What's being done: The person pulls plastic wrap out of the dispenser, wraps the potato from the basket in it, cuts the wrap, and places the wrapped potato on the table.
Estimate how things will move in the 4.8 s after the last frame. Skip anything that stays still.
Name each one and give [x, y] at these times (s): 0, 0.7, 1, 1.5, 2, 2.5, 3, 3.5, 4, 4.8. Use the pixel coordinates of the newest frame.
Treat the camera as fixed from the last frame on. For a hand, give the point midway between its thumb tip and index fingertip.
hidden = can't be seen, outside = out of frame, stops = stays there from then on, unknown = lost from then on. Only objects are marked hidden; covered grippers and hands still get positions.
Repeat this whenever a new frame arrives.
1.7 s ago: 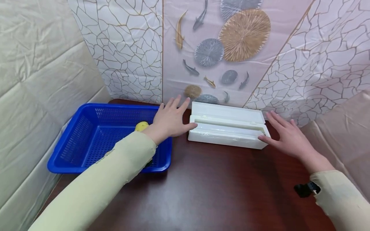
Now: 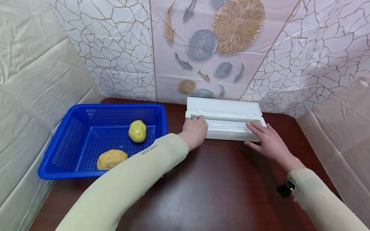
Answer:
clear plastic wrap sheet: [225, 128] [225, 128] [225, 128] [227, 129] [227, 129] [229, 127] [229, 124] [230, 120] [232, 116] [235, 109]
left hand: [205, 129] [205, 132] [208, 131] [209, 130] [208, 128] [208, 127] [209, 121] [210, 114] [212, 106] [215, 90]
right hand: [249, 134] [251, 137] [252, 137] [252, 133] [252, 134] [252, 131] [256, 123] [257, 116] [262, 111] [270, 99]

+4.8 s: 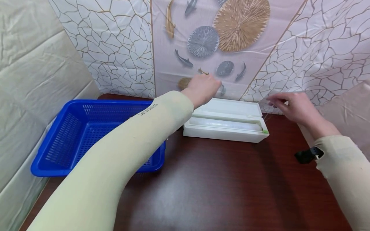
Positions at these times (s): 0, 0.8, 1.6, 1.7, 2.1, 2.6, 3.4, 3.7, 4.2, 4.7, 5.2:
clear plastic wrap sheet: [236, 109] [240, 101] [243, 95] [243, 94] [245, 97] [249, 108] [246, 148] [239, 158] [230, 164] [227, 164] [226, 167]
left hand: [216, 89] [221, 74] [226, 64] [226, 64] [225, 67] [227, 80] [225, 153] [217, 173] [208, 188] [203, 192] [202, 186]
right hand: [272, 100] [285, 87] [300, 77] [302, 76] [307, 82] [312, 98] [295, 158] [284, 173] [269, 186] [258, 186] [255, 191]

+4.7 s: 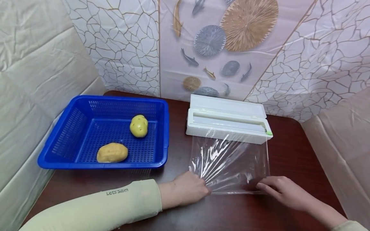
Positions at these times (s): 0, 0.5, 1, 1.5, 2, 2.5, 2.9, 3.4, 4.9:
left hand: [205, 191] [205, 185] [206, 183] [208, 178] [206, 175] [193, 147] [164, 129] [137, 132] [122, 149]
right hand: [261, 187] [258, 192] [263, 181] [252, 179] [250, 179] stops

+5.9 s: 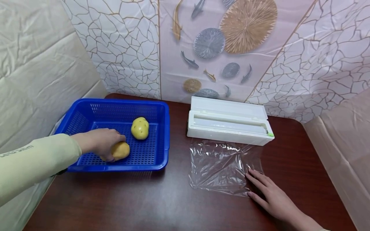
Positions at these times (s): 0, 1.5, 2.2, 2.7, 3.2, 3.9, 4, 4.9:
oblong tan potato: [117, 151] [201, 135] [234, 155] [232, 158] [228, 161] [231, 161] stops
left hand: [124, 151] [203, 135] [235, 155] [234, 158] stops

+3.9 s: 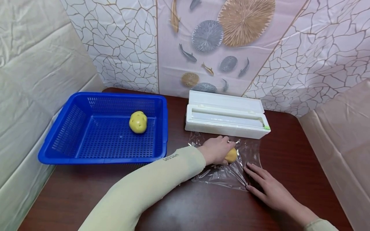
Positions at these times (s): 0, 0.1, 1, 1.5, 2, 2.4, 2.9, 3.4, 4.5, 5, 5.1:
clear plastic wrap sheet: [224, 166] [224, 166] [224, 166] [224, 166] [224, 166] [225, 160] [225, 159] [224, 160] [225, 160] [226, 152] [226, 151]
left hand: [233, 155] [233, 154] [231, 152] [232, 151] [212, 177] [204, 181] [203, 179] [202, 178] [203, 173] [206, 157] [206, 153]
right hand: [248, 177] [248, 177] [248, 177] [248, 177] [250, 175] [253, 172] [255, 182] [254, 188] [260, 188] [268, 178] [268, 174]

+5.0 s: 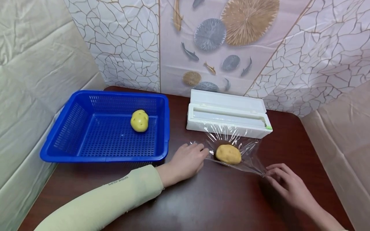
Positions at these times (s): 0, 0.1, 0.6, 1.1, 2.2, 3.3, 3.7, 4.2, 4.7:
left hand: [207, 157] [207, 153] [208, 142] [207, 152] [206, 162] [211, 139] [218, 140] [229, 152] [229, 153]
right hand: [270, 178] [270, 174] [269, 159] [267, 167] [267, 171] [263, 156] [263, 156] [262, 155] [267, 149]

